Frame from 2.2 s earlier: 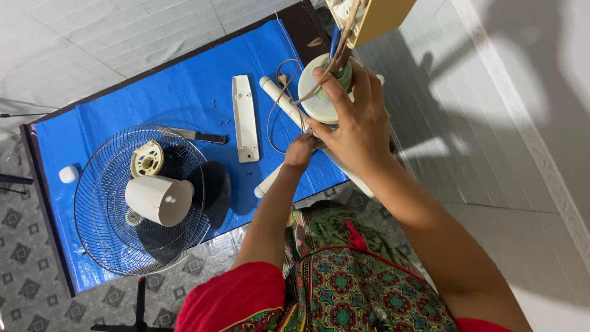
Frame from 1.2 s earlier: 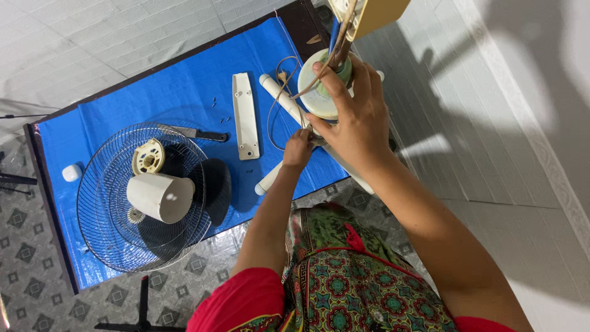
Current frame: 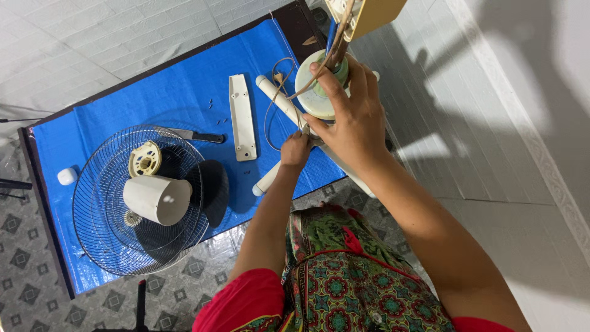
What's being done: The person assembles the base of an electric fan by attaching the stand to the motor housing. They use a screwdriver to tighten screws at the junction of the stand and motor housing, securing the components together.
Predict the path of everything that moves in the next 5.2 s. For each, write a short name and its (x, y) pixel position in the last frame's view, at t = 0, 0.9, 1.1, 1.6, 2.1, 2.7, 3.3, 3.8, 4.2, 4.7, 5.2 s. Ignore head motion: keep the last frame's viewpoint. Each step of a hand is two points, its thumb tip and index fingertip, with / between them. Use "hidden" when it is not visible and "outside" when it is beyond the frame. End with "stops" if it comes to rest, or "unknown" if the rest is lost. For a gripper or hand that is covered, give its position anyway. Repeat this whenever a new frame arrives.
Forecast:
left hand: (311, 141)/(306, 141) (307, 144)/(309, 143) (311, 145)/(311, 143) (312, 141)/(309, 138) (309, 140)/(310, 139) (311, 144)/(305, 139) (310, 143)/(306, 137) (312, 151)/(306, 148) stops

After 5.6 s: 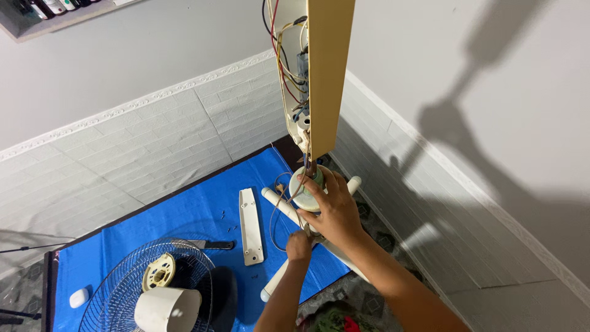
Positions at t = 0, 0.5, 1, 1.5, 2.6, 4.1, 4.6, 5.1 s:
left hand: (313, 236)/(306, 237) (310, 238)/(310, 235) (307, 235)/(308, 232) (311, 235)/(311, 235) (311, 235)/(306, 232) (305, 234)/(305, 224) (306, 232)/(304, 225) (307, 234)/(302, 218)

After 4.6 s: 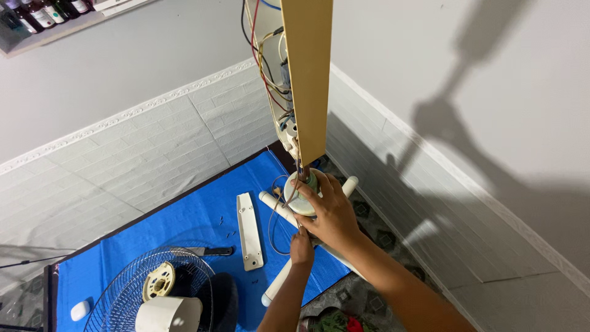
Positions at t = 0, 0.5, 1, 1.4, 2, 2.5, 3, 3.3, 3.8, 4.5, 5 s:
cream pedestal fan stand with green collar and cross base: (306, 179) (305, 178) (305, 178) (305, 177) (305, 178) (304, 178) (304, 177) (312, 168) (313, 171) (304, 171) (303, 168)
left hand: (308, 235)/(305, 229) (309, 238)/(303, 221) (310, 235)/(306, 226) (308, 235)/(306, 226) (307, 234)/(305, 234) (308, 239)/(309, 236) (314, 230)/(310, 231) (300, 219)/(299, 213) (316, 200)/(284, 170) (320, 176)/(293, 156) (321, 173)/(296, 151)
right hand: (295, 217)/(293, 181) (295, 215)/(293, 179) (295, 216)/(292, 179) (296, 215)/(292, 179) (295, 215)/(292, 180) (295, 215)/(292, 180) (295, 215)/(291, 181) (304, 205)/(300, 169) (306, 199)/(303, 168) (301, 190)/(327, 153) (326, 201)/(325, 197)

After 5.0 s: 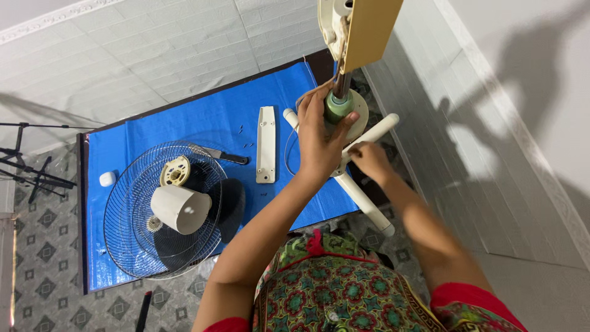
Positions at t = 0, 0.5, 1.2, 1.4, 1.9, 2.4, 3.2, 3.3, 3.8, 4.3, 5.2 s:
left hand: (357, 115)/(335, 83) (366, 119)/(344, 90) (366, 116)/(344, 87) (365, 117)/(342, 88) (361, 117)/(339, 88) (362, 115)/(338, 87) (360, 123)/(337, 97) (359, 123)/(337, 96) (356, 125)/(335, 99) (359, 113)/(336, 87) (356, 116)/(332, 89)
right hand: (349, 151)/(349, 147) (328, 141)/(327, 119) (335, 150)/(335, 129) (329, 147)/(324, 126) (337, 154)/(338, 140) (356, 163)/(358, 163) (335, 161)/(334, 152) (335, 161)/(334, 151) (335, 162)/(334, 152) (366, 168)/(362, 165) (368, 185)/(361, 175)

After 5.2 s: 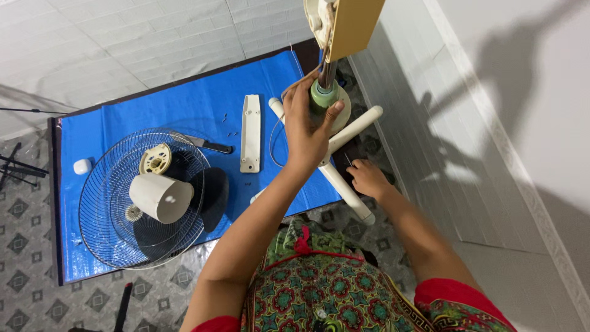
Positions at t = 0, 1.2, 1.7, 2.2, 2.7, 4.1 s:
black-handled screwdriver: (348, 161) (339, 141) (335, 141) (335, 148) (339, 144) (339, 142)
right hand: (352, 179)/(346, 168) (340, 145)/(339, 139) (340, 140)/(335, 138) (312, 126)/(312, 104) (336, 140)/(337, 138) (338, 136)/(328, 131)

